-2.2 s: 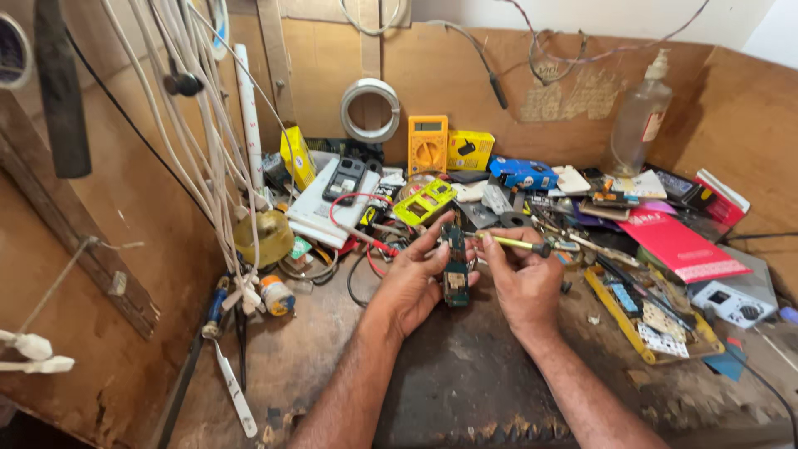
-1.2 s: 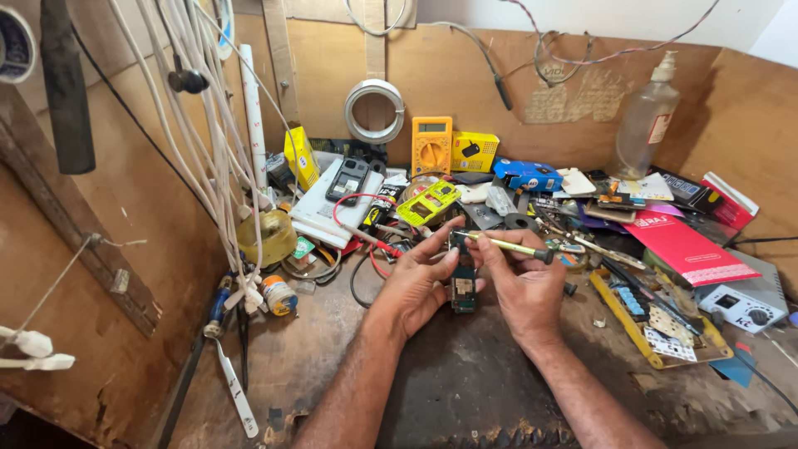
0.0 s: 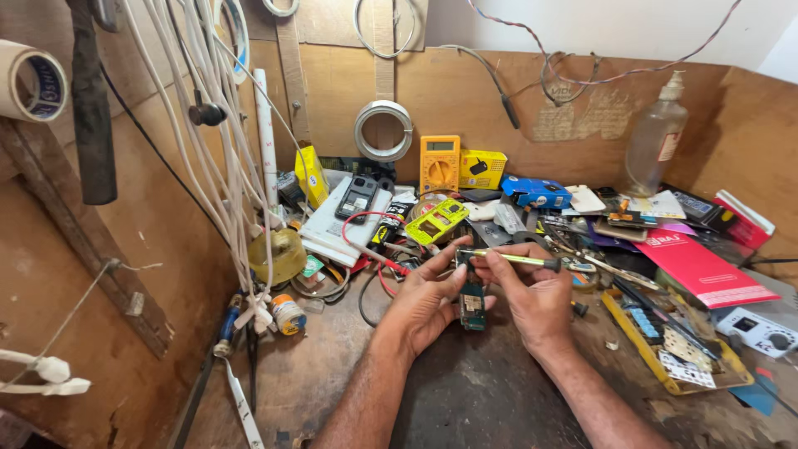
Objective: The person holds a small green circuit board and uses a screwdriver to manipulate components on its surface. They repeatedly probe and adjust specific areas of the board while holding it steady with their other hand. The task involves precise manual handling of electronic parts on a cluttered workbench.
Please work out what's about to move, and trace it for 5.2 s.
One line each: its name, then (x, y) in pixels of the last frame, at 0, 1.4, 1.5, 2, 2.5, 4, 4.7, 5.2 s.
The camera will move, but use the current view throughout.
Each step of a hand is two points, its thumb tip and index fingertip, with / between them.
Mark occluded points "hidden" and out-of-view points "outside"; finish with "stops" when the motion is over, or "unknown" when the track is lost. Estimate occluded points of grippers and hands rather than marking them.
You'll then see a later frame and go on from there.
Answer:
green circuit board: (471, 292) (473, 288) (473, 288) (472, 284) (464, 271) (493, 236) (462, 245) (470, 255)
yellow screwdriver with black cap: (517, 258) (536, 261) (534, 262) (544, 262) (518, 260) (539, 269) (534, 271) (531, 271)
small metal shield cover: (473, 303) (476, 301) (475, 302) (475, 298) (469, 288) hidden (470, 260) (474, 270)
left hand: (464, 268)/(471, 240) (468, 268)/(471, 238) (468, 268)/(469, 238) (465, 264)/(466, 232) (455, 255)/(460, 232) (471, 254)/(489, 273) (461, 259)/(475, 260) (467, 267)/(476, 257)
right hand: (494, 255)/(491, 253) (511, 256)/(509, 254) (508, 258)/(508, 256) (519, 254)/(516, 253) (507, 257)/(499, 274) (491, 269)/(510, 256) (499, 265)/(495, 261) (494, 273)/(492, 281)

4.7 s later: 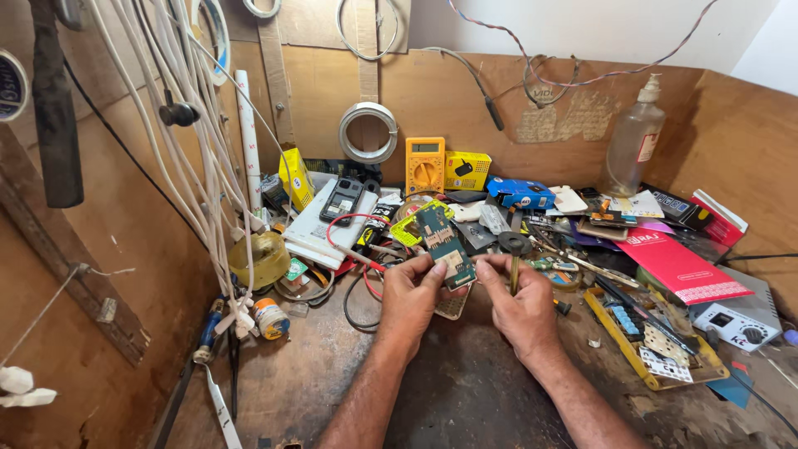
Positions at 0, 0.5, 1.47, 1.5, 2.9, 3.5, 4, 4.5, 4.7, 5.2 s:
green circuit board: (444, 247) (453, 257) (456, 258) (455, 258) (454, 259) (455, 260) (455, 261) (452, 258) (454, 256) (452, 266)
small metal shield cover: (453, 262) (457, 272) (458, 272) (458, 272) (456, 274) (456, 275) (457, 274) (460, 272) (464, 268) (464, 275)
left hand: (444, 261)/(457, 262) (449, 269)/(458, 259) (451, 271)/(460, 260) (452, 271)/(460, 260) (446, 267)/(458, 259) (437, 266)/(456, 256) (425, 263)/(447, 252) (444, 261)/(449, 265) (442, 255)/(447, 260) (445, 264)/(451, 244)
right hand: (481, 266)/(477, 263) (476, 275)/(474, 283) (477, 275)/(476, 285) (477, 275)/(476, 284) (479, 272)/(478, 283) (476, 273)/(474, 283) (476, 272)/(475, 281) (485, 265)/(481, 272) (483, 271)/(480, 268) (484, 270)/(474, 271)

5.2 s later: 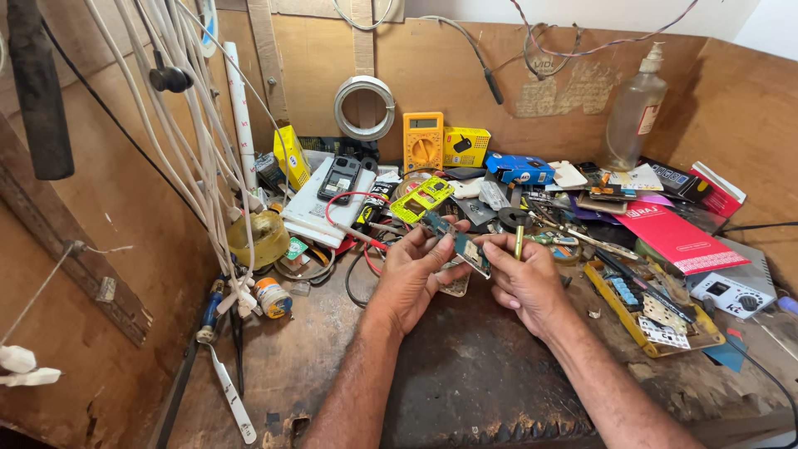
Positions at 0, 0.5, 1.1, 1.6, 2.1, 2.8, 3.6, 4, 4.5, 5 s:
green circuit board: (455, 242) (446, 243) (446, 241) (450, 248) (440, 245) (431, 245) (430, 244) (431, 245) (437, 237) (436, 234)
yellow screwdriver with black cap: (519, 242) (512, 250) (482, 262) (492, 260) (519, 246) (493, 265) (472, 286) (519, 243) (493, 250) (493, 286)
small metal shield cover: (468, 251) hidden hidden hidden hidden hidden hidden hidden (450, 241) (449, 236)
left hand: (448, 239)/(453, 219) (450, 246)/(443, 217) (453, 254)/(449, 221) (455, 252)/(451, 224) (437, 241)/(433, 221) (431, 241)/(425, 224) (432, 242)/(423, 231) (430, 243)/(424, 227) (435, 238)/(427, 213) (435, 236)/(426, 211)
right hand: (487, 245)/(476, 247) (487, 236)/(487, 252) (465, 263)/(473, 262) (477, 255)/(484, 245) (515, 230)/(493, 231) (469, 262)/(472, 258) (453, 278)/(461, 270) (497, 232)/(495, 237) (484, 253)/(497, 260) (488, 238)/(493, 239)

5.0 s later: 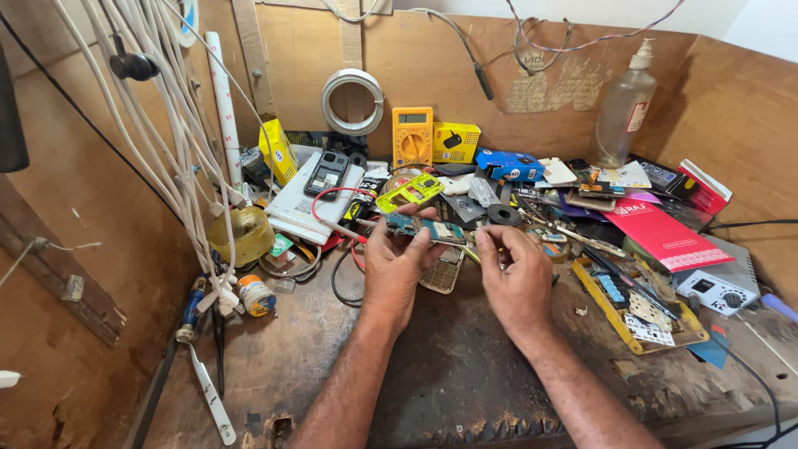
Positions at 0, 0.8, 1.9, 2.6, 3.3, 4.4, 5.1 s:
green circuit board: (426, 229) (467, 258) (442, 248) (415, 264) (415, 264) (431, 254) (435, 260)
silver tweezers: (213, 397) (213, 397) (213, 397) hidden hidden (490, 249) (467, 244)
small metal shield cover: (440, 232) (477, 248) hidden hidden hidden (436, 234) (439, 240)
left hand: (426, 232)/(417, 207) (459, 247)/(459, 228) (439, 252)/(427, 226) (219, 367)/(187, 327) (346, 330)/(325, 296) (432, 239)/(443, 231) (434, 246)/(444, 228)
right hand: (479, 234)/(484, 235) (493, 235)/(495, 215) (471, 243)/(476, 239) (296, 330)/(291, 304) (369, 297)/(343, 291) (482, 242)/(484, 239) (468, 251)/(469, 239)

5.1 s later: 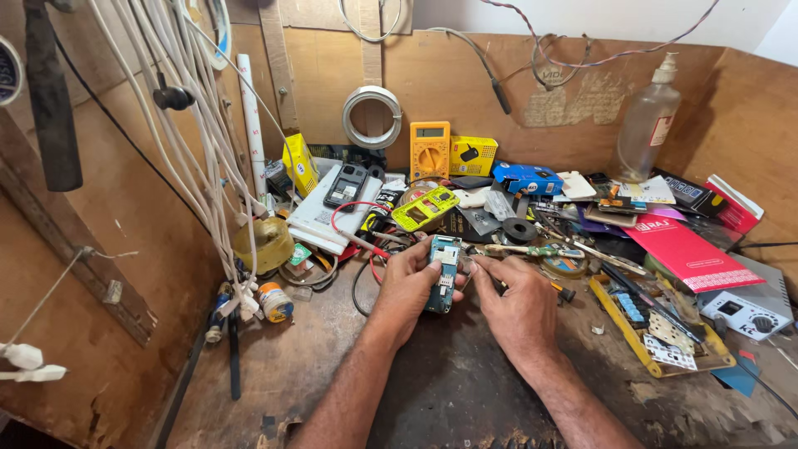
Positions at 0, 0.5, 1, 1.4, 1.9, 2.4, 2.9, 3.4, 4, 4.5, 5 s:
silver tweezers: (474, 259) (474, 258) (477, 258) (475, 258) (475, 264) (474, 262) (490, 252) (488, 275) (496, 273) hidden hidden
small metal shield cover: (446, 254) (449, 258) (451, 259) (453, 263) (454, 265) (450, 263) (460, 268) (471, 274) (471, 276) hidden hidden
left hand: (441, 260)/(452, 242) (442, 263)/(440, 235) (442, 263)/(454, 247) (445, 268)/(451, 243) (444, 271)/(451, 244) (445, 268)/(452, 246) (439, 265)/(438, 233) (434, 271)/(450, 247) (434, 276)/(447, 247) (427, 256)/(439, 239) (425, 243)/(442, 241)
right hand: (474, 267)/(476, 255) (474, 269)/(475, 256) (480, 262)/(484, 251) (475, 265)/(478, 253) (474, 272)/(475, 261) (473, 270)/(475, 261) (495, 256)/(499, 263) (480, 286)/(496, 275) (481, 275)/(491, 266) (459, 280)/(464, 267) (440, 302)/(459, 256)

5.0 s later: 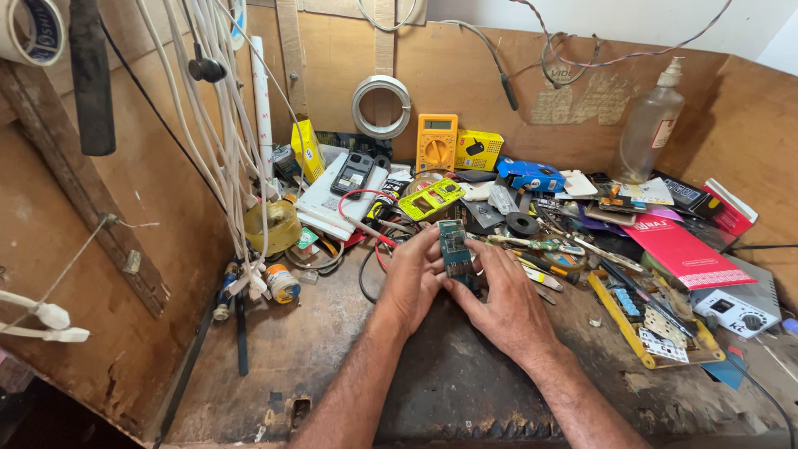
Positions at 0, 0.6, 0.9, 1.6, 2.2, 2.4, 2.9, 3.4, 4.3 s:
green circuit board: (456, 256) (463, 260) (465, 260) (469, 263) (464, 264) (462, 261) (467, 260) (460, 255) (461, 232)
left hand: (435, 229)/(452, 228) (443, 242)/(439, 231) (435, 242)/(436, 220) (432, 237)/(441, 231) (438, 245)/(440, 229) (439, 243)/(439, 226) (437, 236)/(439, 225) (444, 254)/(443, 219) (441, 241)/(434, 218)
right hand: (448, 286)/(469, 243) (459, 282)/(476, 244) (461, 282)/(472, 246) (462, 284)/(475, 250) (448, 290)/(479, 257) (449, 288)/(479, 257) (457, 280)/(481, 252) (471, 275)/(476, 241) (485, 267)/(504, 227)

